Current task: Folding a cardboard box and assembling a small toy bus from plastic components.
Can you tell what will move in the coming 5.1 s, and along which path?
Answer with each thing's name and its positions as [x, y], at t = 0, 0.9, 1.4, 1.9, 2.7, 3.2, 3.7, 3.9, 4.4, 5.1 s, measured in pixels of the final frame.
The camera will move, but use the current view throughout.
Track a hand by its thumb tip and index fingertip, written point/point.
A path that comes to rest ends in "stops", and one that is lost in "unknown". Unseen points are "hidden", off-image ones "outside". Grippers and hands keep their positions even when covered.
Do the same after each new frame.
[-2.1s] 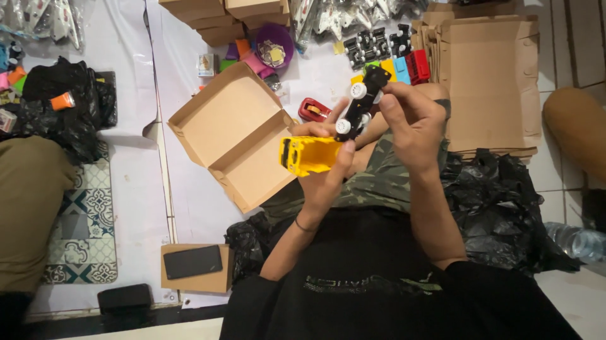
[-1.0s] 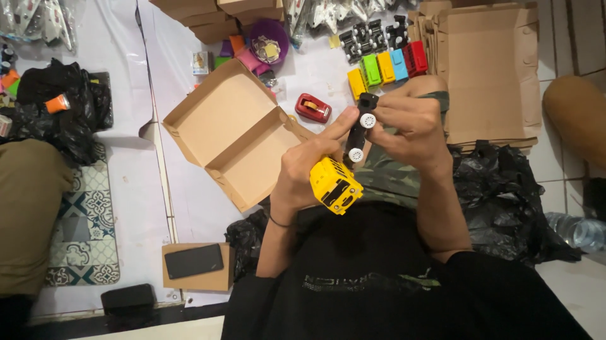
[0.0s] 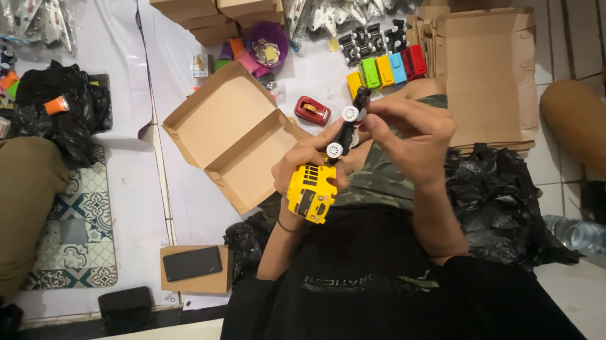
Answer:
yellow toy bus body: [312, 192] [296, 163] [293, 183] [301, 200] [305, 212] [295, 190] [294, 195] [295, 199] [276, 199] [287, 175]
black toy chassis with white wheels: [347, 127] [352, 138] [330, 151] [335, 158] [340, 160] [342, 151] [338, 157] [335, 158] [338, 154] [336, 134]
left hand: [353, 168]/[325, 161] [336, 168]/[312, 144] [344, 174]/[308, 156] [337, 178]/[315, 175] [331, 193]/[318, 182] [342, 182]/[310, 162] [336, 190]/[313, 171] [337, 186]/[314, 173] [324, 183]/[296, 175] [333, 161]/[304, 150]
right hand: [366, 113]/[369, 106] [348, 126]/[353, 122] [336, 127]/[337, 128] [338, 135]/[340, 135] [351, 141]/[349, 147] [356, 132]/[351, 137] [350, 134]/[352, 141] [350, 133]/[351, 140] [335, 155]/[343, 137] [335, 131]/[339, 124]

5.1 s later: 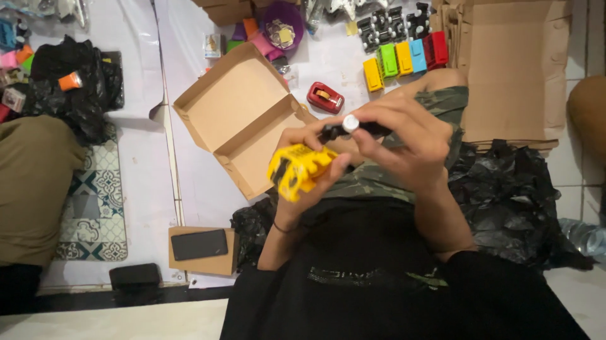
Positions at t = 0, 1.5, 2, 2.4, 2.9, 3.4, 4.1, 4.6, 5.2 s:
yellow toy bus body: [299, 169] [316, 138] [298, 137] [297, 140] [296, 137] [291, 137] [315, 168] [308, 164] [294, 145]
black toy chassis with white wheels: [352, 129] [368, 95] [355, 100] [357, 103] [355, 101] [352, 101] [389, 140] [379, 136] [359, 100]
left hand: [347, 157]/[318, 144] [366, 130]/[345, 120] [341, 139]/[315, 121] [341, 140]/[316, 120] [340, 137]/[319, 120] [338, 133]/[324, 124] [360, 177]/[336, 150] [348, 175]/[320, 150] [338, 136]/[317, 128]
right hand: [351, 126]/[357, 119] [384, 99]/[379, 79] [374, 96]/[371, 85] [386, 89]/[376, 97] [371, 96]/[374, 84] [364, 97]/[366, 87] [433, 138]/[365, 108] [420, 121]/[357, 101] [399, 103]/[347, 64]

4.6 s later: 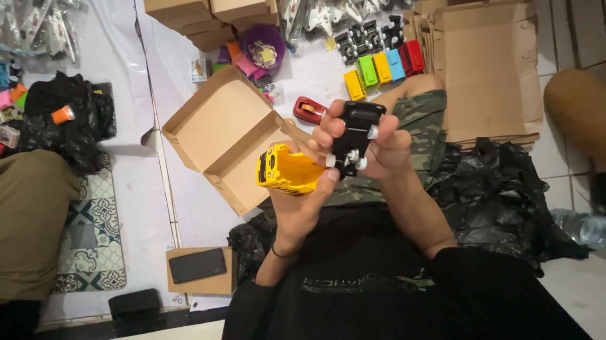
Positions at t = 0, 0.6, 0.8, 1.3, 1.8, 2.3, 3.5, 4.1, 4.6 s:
yellow toy bus body: [290, 170] [276, 153] [266, 148] [270, 147] [273, 147] [273, 145] [280, 142] [282, 144] [299, 177]
black toy chassis with white wheels: [354, 138] [333, 106] [316, 92] [316, 90] [326, 96] [323, 93] [334, 95] [334, 96] [352, 109]
left hand: [329, 177]/[300, 155] [316, 141]/[296, 135] [308, 135]/[272, 125] [316, 135]/[277, 123] [323, 139]/[284, 122] [321, 140]/[284, 121] [328, 136]/[291, 124] [330, 136]/[295, 123] [347, 149]/[305, 150]
right hand: [392, 120]/[331, 107] [367, 104]/[319, 73] [336, 129]/[335, 100] [329, 118]/[332, 106] [357, 109]/[346, 128] [350, 117]/[327, 107] [331, 116]/[330, 118] [360, 110]/[343, 122] [359, 112]/[329, 102]

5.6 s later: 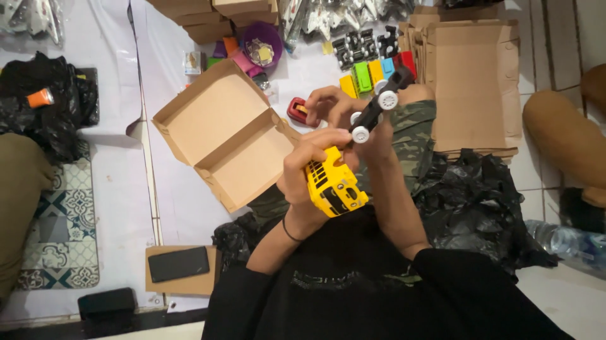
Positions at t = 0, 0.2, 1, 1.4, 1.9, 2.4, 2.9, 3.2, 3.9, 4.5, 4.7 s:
yellow toy bus body: [333, 183] [330, 181] [325, 172] [322, 168] [290, 132] [304, 70] [301, 66] [278, 62] [299, 81] [317, 85] [325, 94]
black toy chassis with white wheels: [378, 107] [369, 104] [346, 96] [350, 98] [372, 108] [314, 144] [313, 131] [350, 106] [399, 84] [388, 97] [384, 100]
left hand: [358, 150]/[330, 154] [354, 146]/[324, 151] [347, 135]/[318, 145] [351, 140]/[317, 141] [343, 135]/[305, 118] [268, 73]/[308, 47] [254, 76]/[306, 46] [224, 81]/[278, 46] [295, 81]/[313, 72] [338, 107]/[336, 80] [354, 122]/[338, 85]
right hand: [369, 138]/[332, 133] [395, 102]/[330, 115] [382, 99]/[337, 88] [392, 96]/[383, 50] [383, 91]/[383, 76] [322, 139]/[335, 131] [323, 125]/[326, 121] [358, 101]/[362, 101] [413, 86]/[423, 60] [408, 105]/[397, 94] [414, 98]/[397, 94]

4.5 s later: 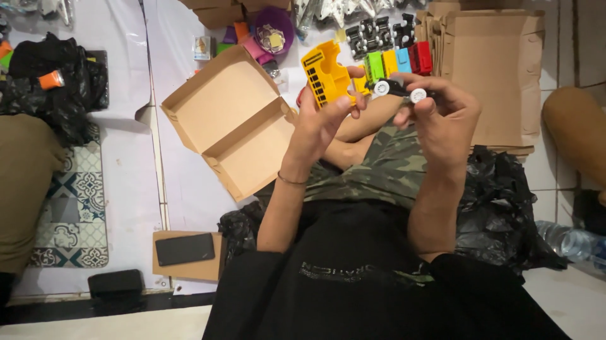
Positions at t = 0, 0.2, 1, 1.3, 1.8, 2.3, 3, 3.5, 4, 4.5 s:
yellow toy bus body: [328, 76] [336, 86] [327, 81] [339, 87] [348, 94] [351, 97] [341, 101] [326, 95] [344, 76] [340, 65]
black toy chassis with white wheels: [401, 91] [397, 94] [412, 97] [389, 96] [385, 99] [384, 101] [364, 100] [337, 112] [335, 106] [319, 104]
left hand: [349, 100]/[348, 71] [365, 116]/[350, 77] [313, 96]/[339, 88] [313, 80]/[356, 93] [336, 84]/[363, 90] [358, 102]/[366, 93] [361, 130]/[349, 88] [341, 124]/[299, 85] [345, 100]/[335, 77] [319, 116]/[312, 68]
right hand: [423, 101]/[411, 88] [430, 93]/[411, 88] [446, 86]/[427, 76] [418, 80]/[404, 77] [412, 77]/[396, 74] [417, 74]/[393, 72] [365, 112]/[361, 50] [333, 99]/[343, 60] [352, 93]/[366, 47] [351, 86]/[374, 51]

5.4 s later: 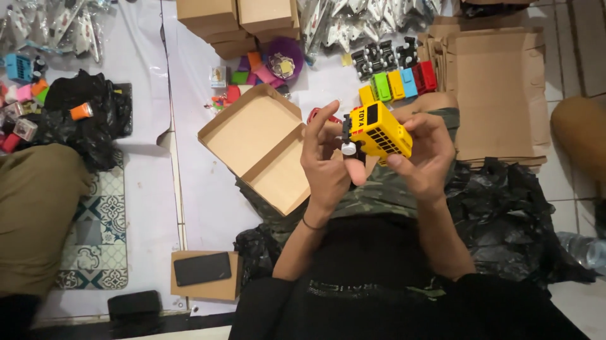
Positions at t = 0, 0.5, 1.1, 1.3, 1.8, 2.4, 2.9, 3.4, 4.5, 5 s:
yellow toy bus body: [382, 131] [382, 132] [382, 132] [384, 143] [387, 167] [388, 168] [388, 170] [388, 172] [396, 176] [388, 174]
black toy chassis with white wheels: [349, 138] [352, 140] [353, 140] [358, 145] [359, 167] [361, 167] [362, 172] [364, 173] [382, 158] [381, 154]
left hand: [363, 174]/[327, 107] [366, 176]/[340, 112] [355, 168]/[341, 111] [364, 180]/[346, 116] [365, 191]/[366, 140] [363, 187]/[359, 140] [364, 194]/[363, 148] [366, 197]/[364, 150] [360, 192]/[373, 159] [393, 209]/[364, 163]
right hand: [384, 156]/[406, 125] [390, 156]/[408, 126] [385, 159]/[405, 126] [384, 167]/[414, 131] [385, 184]/[413, 168] [386, 183]/[415, 163] [386, 184]/[414, 169] [387, 186]/[417, 177] [395, 187]/[408, 203] [382, 191]/[386, 207]

